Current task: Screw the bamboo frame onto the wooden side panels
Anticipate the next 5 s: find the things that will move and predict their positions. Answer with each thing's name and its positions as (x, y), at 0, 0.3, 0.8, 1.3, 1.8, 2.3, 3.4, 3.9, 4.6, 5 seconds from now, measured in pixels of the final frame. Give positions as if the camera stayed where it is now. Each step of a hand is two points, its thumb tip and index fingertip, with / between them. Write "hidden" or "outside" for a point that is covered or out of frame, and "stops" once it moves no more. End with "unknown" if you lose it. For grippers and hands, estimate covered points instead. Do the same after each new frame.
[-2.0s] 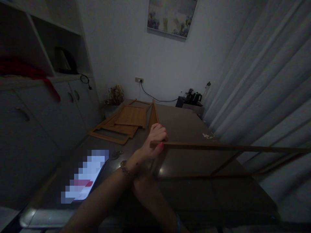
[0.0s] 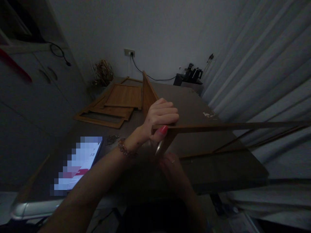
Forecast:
long bamboo frame: (224, 127) (210, 132) (217, 135) (233, 130) (243, 124) (235, 122) stops
slatted wooden panel: (149, 100) (151, 106) (154, 110) (150, 101) (148, 98) (152, 95) (151, 93) stops
left hand: (169, 132)/(165, 128) (169, 129)/(168, 124) (169, 125)/(165, 123) (171, 127)/(166, 126) (171, 129)/(165, 129) (173, 127)/(166, 129) (166, 128)/(164, 128) (166, 129)/(165, 128) (166, 128)/(165, 128) (170, 127)/(166, 128)
right hand: (162, 164)/(157, 161) (160, 164)/(157, 162) (160, 164)/(158, 162) (190, 166)/(183, 156) (175, 141)/(170, 136) (175, 141)/(162, 140) (168, 136)/(163, 134) (173, 136)/(172, 139) (170, 133)/(172, 137) (168, 133)/(172, 136)

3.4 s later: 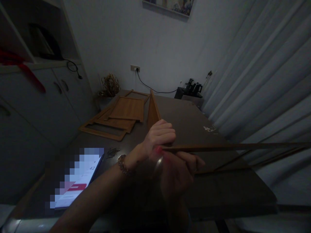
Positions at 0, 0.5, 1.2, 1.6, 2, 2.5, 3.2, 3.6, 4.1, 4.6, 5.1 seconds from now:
long bamboo frame: (225, 147) (224, 147) (226, 148) (226, 148) (227, 148) (226, 148) (229, 148) (230, 148) (233, 148) (233, 148) (239, 151)
right hand: (167, 156)/(162, 154) (172, 156)/(171, 159) (169, 153)/(171, 156) (167, 152)/(171, 156) (170, 155)/(170, 157) (168, 151)/(174, 155) (167, 151)/(189, 148) (167, 151)/(185, 146) (170, 148)/(186, 138) (170, 144)/(177, 145) (171, 148)/(175, 145)

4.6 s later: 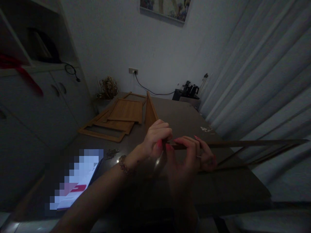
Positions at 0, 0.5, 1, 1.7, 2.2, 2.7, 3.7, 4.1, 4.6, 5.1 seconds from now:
long bamboo frame: (224, 144) (229, 146) (231, 147) (231, 148) (218, 149) (213, 150) (213, 149) (214, 149) (215, 148) (211, 149)
slatted wooden panel: (150, 116) (151, 117) (151, 117) (152, 119) (146, 121) (143, 121) (143, 120) (145, 120) (147, 121) (147, 121)
right hand: (168, 143)/(174, 143) (168, 146)/(172, 143) (186, 166)/(187, 160) (167, 186)/(162, 184) unknown

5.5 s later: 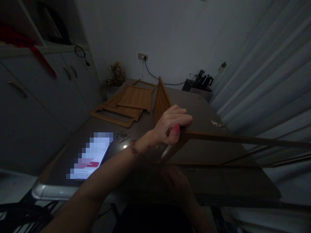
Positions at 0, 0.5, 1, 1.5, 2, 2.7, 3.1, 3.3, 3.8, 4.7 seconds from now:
long bamboo frame: (236, 139) (233, 138) (232, 138) (232, 139) (230, 138) (230, 138) (230, 138) (230, 138) (231, 139) (233, 139)
right hand: (165, 175)/(160, 172) (161, 173)/(156, 172) (160, 171)/(154, 166) (162, 170)/(156, 168) (159, 167)/(172, 158) (159, 166)/(165, 160) (159, 166)/(165, 160) (159, 166)/(164, 160) (159, 165)/(162, 159) (162, 167)/(162, 161)

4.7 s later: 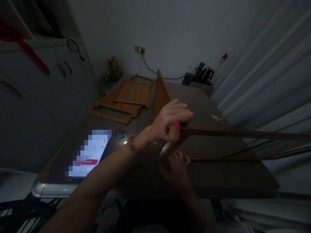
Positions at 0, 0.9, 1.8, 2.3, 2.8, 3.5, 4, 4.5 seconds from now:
long bamboo frame: (236, 133) (237, 133) (237, 133) (236, 135) (236, 136) (244, 141) (250, 141) (274, 143)
slatted wooden panel: (160, 99) (161, 100) (160, 100) (161, 100) (160, 101) (163, 104) (165, 105) (170, 103)
left hand: (183, 128)/(178, 128) (184, 128)/(179, 128) (183, 128)/(178, 128) (183, 128)/(179, 128) (186, 130)/(180, 130) (191, 138)/(185, 136) (193, 139)/(183, 136) (191, 140)/(181, 136)
right hand: (162, 163)/(162, 156) (166, 167)/(162, 164) (165, 165)/(161, 164) (161, 164)/(163, 164) (160, 163)/(163, 165) (164, 167)/(165, 169) (181, 168)/(181, 168) (197, 171)/(195, 166)

